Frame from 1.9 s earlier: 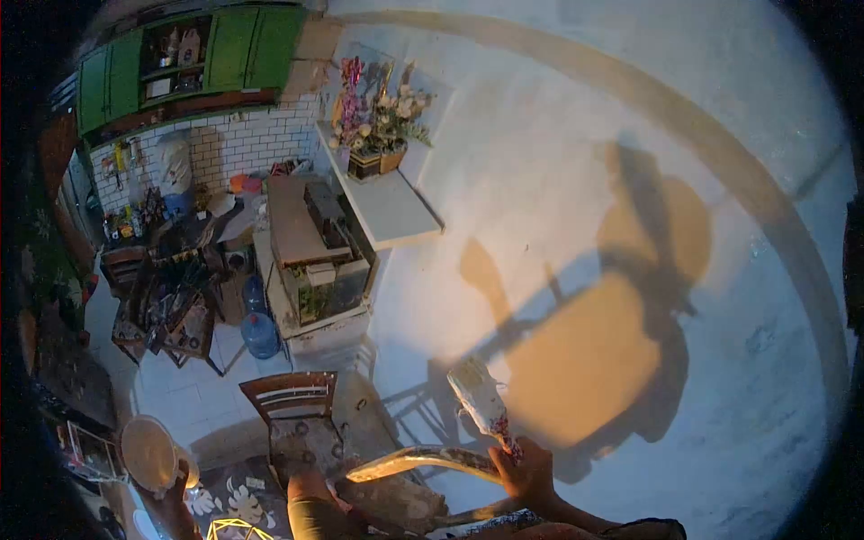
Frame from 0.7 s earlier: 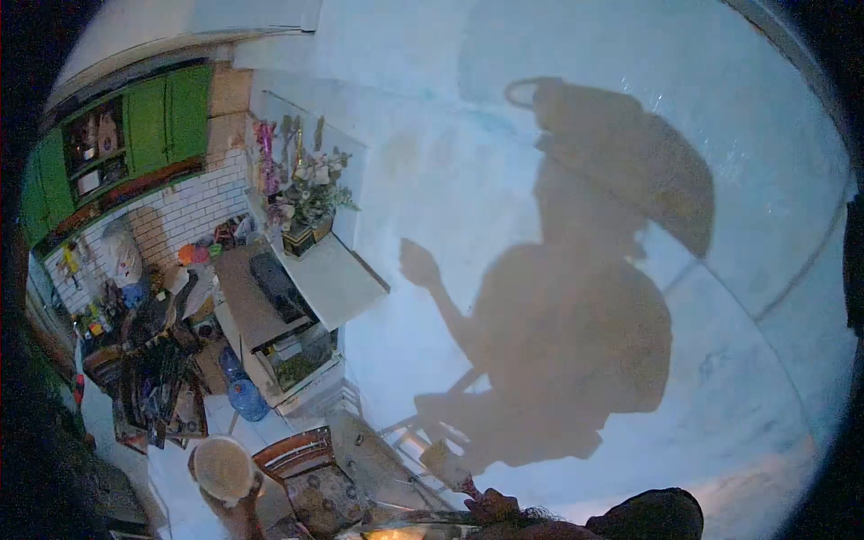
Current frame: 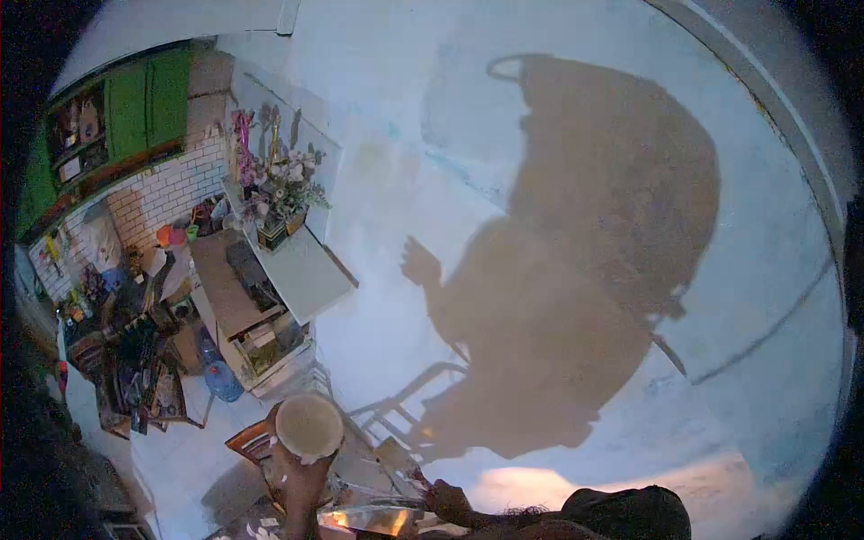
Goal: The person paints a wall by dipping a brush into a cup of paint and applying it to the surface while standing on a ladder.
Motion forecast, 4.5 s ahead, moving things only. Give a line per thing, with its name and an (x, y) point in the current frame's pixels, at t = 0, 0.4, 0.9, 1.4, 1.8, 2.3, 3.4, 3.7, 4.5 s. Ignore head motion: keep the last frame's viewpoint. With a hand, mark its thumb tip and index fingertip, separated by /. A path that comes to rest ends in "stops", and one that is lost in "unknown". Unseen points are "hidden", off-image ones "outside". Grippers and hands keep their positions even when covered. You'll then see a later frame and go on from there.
white plastic paint cup: (309, 427) (310, 422) (296, 410) (305, 418) (307, 414) (292, 418) (278, 358) (285, 305) (356, 124)
red-handled paintbrush: (408, 468) (420, 422) (419, 396) (352, 410) (313, 403) (333, 384) (376, 307) (404, 259) (392, 59)
left hand: (329, 447)/(284, 415) (336, 442)/(288, 413) (323, 424)/(272, 391) (334, 431)/(282, 397) (333, 425)/(280, 392) (325, 429)/(269, 398) (318, 372)/(264, 338) (326, 323)/(281, 288) (383, 145)/(335, 121)
right hand: (491, 471)/(503, 473) (438, 458)/(448, 453) (487, 386)/(485, 386) (397, 381)/(395, 370) (316, 386)/(324, 384) (370, 343)/(374, 352) (472, 277)/(458, 287) (520, 231)/(505, 245) (434, 34)/(453, 43)

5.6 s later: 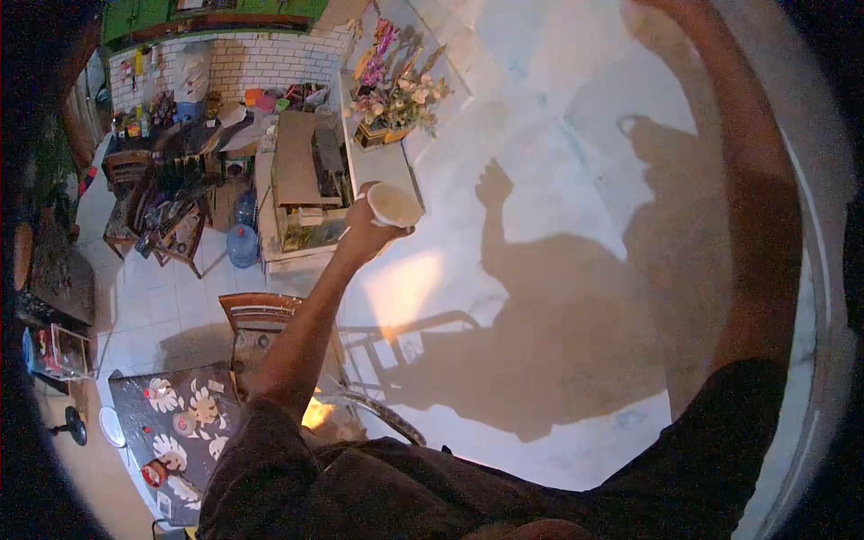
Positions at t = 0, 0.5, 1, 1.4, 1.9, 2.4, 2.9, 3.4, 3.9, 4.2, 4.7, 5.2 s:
white plastic paint cup: (393, 207) (340, 253) (333, 273) (313, 284) (311, 290) (294, 292) (290, 300) (308, 293) (329, 301) (327, 300) (329, 299) (337, 291)
red-handled paintbrush: hidden (488, 100) (480, 90) (475, 83) (506, 33) outside (447, 52) (459, 85) (474, 130) (492, 126) (520, 120) (395, 260)
left hand: (411, 231)/(392, 194) (362, 273)/(339, 239) (356, 296)/(329, 258) (335, 301)/(308, 267) (333, 305)/(307, 273) (316, 309)/(288, 279) (311, 318)/(279, 284) (329, 311)/(299, 274) (348, 319)/(317, 279) (346, 318)/(316, 279) (353, 318)/(320, 278) (361, 316)/(329, 272)
right hand: outside (495, 103)/(495, 98) outside (485, 88)/(485, 83) outside outside (455, 54)/(455, 51) outside (483, 133)/(485, 128) (577, 4)/(574, 2) (472, 142)/(483, 134) (434, 238)/(434, 244)

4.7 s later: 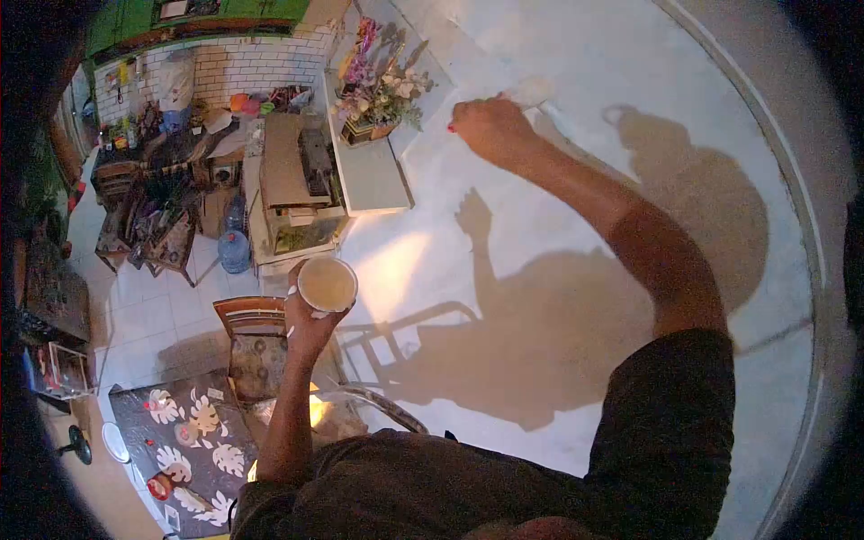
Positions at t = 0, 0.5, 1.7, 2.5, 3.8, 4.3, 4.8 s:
white plastic paint cup: (327, 286) (335, 277) (379, 275) (398, 260) (365, 206) (361, 197) (363, 190)
red-handled paintbrush: (505, 104) (393, 238) (427, 272) (470, 249) (454, 197) (454, 184) (453, 173)
left hand: (351, 303)/(317, 266) (359, 301)/(326, 260) (405, 295)/(375, 252) (430, 282)/(395, 240) (394, 235)/(358, 187) (387, 224)/(354, 178) (385, 215)/(353, 173)
right hand: (460, 127)/(470, 119) (430, 214)/(429, 221) (480, 253)/(472, 265) (521, 251)/(512, 258) (506, 211)/(492, 214) (499, 202)/(485, 205) (497, 195)/(477, 194)

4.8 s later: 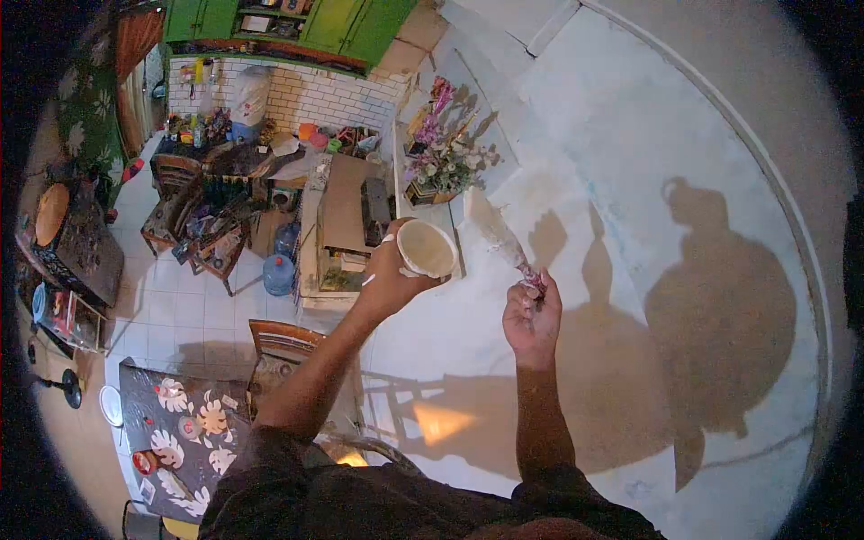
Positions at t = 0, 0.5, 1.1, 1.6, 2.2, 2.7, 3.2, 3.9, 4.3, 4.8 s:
white plastic paint cup: (425, 250) (422, 255) (421, 249) (429, 213) (435, 184) (323, 283) (309, 311) (300, 333) (287, 331) (303, 339)
red-handled paintbrush: (509, 247) (497, 255) (504, 237) (537, 197) (601, 40) (577, 78) (520, 111) (538, 86) (584, 63) (533, 112)
left hand: (442, 277)/(419, 233) (441, 280)/(417, 235) (440, 279)/(414, 226) (450, 240)/(429, 197) (455, 211)/(436, 174) (342, 303)/(321, 273) (329, 329)/(305, 294) (313, 354)/(285, 322) (302, 352)/(267, 317) (313, 361)/(285, 328)
right hand: (545, 272)/(528, 270) (537, 273)/(524, 274) (547, 268)/(531, 269) (592, 228)/(586, 229) (598, 38)/(601, 34) (568, 74)/(567, 54) (520, 113)/(524, 108) (533, 92)/(532, 90) (572, 46)/(581, 34) (537, 118)/(540, 113)

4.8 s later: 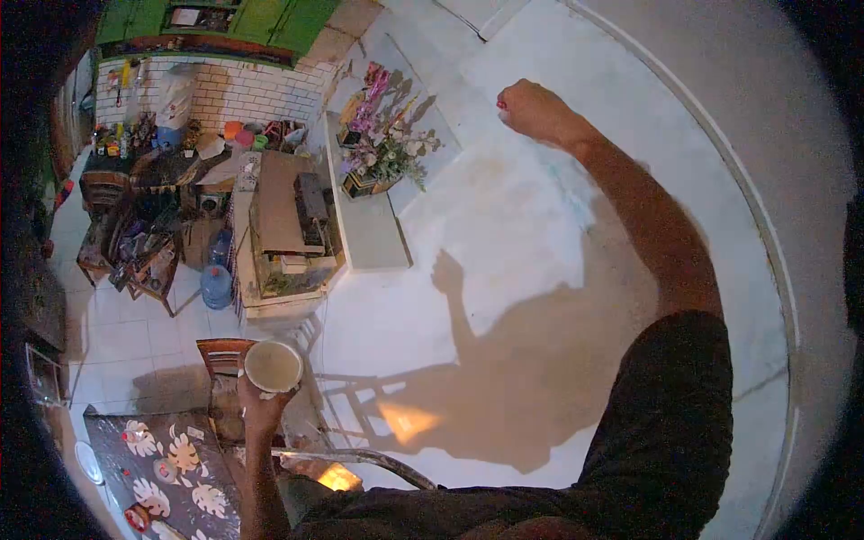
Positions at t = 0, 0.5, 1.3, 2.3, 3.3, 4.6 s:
white plastic paint cup: (273, 367) (258, 379) (256, 384) (258, 385) (252, 383) (249, 392)
red-handled paintbrush: (505, 104) (591, 29) hidden (560, 81) (501, 106) (475, 129)
left hand: (289, 390)/(250, 358) (277, 398)/(236, 370) (275, 402)/(238, 376) (277, 404)/(239, 371) (270, 402)/(234, 373) (267, 414)/(228, 382)
right hand: (510, 111)/(512, 105) (592, 43)/(590, 38) (603, 37)/(600, 34) (559, 80)/(565, 68) (503, 110)/(515, 106) (475, 129)/(481, 127)

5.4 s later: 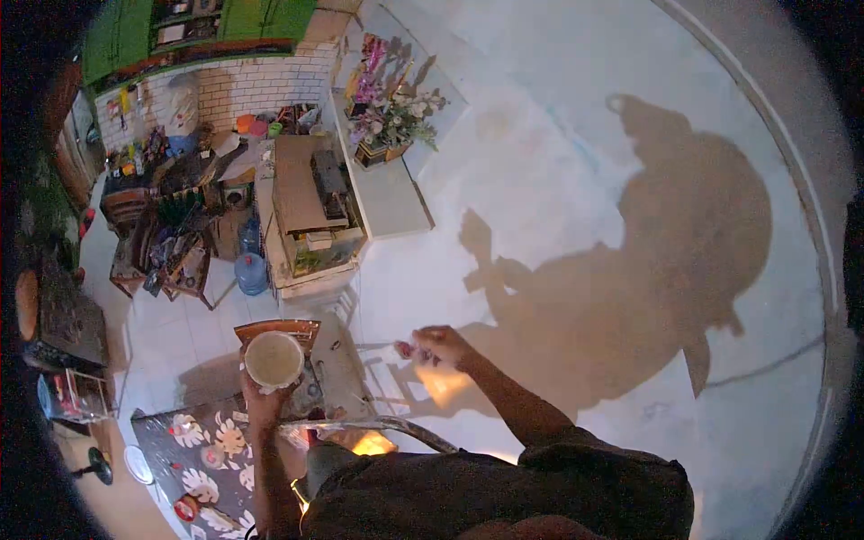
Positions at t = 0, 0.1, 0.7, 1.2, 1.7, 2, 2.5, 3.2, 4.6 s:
white plastic paint cup: (273, 360) (281, 356) (272, 364) (301, 359) (325, 351) (352, 335) (437, 327) (493, 353) (523, 381)
red-handled paintbrush: (417, 354) (426, 364) (418, 394) (402, 376) (420, 336) (464, 324) (517, 345) (568, 379) (580, 405)
left hand: (287, 382)/(252, 352) (294, 379)/(258, 351) (294, 382)/(251, 349) (316, 378)/(279, 346) (348, 373)/(313, 332) (370, 359)/(338, 319) (453, 349)/(433, 305) (498, 382)/(495, 332) (525, 406)/(533, 366)
right hand: (416, 333)/(414, 344) (430, 352)/(424, 362) (427, 381)/(419, 390) (419, 405)/(411, 394) (454, 374)/(439, 365) (498, 357)/(484, 363) (544, 382)/(536, 380) (585, 410)/(585, 392) (585, 423)/(588, 434)

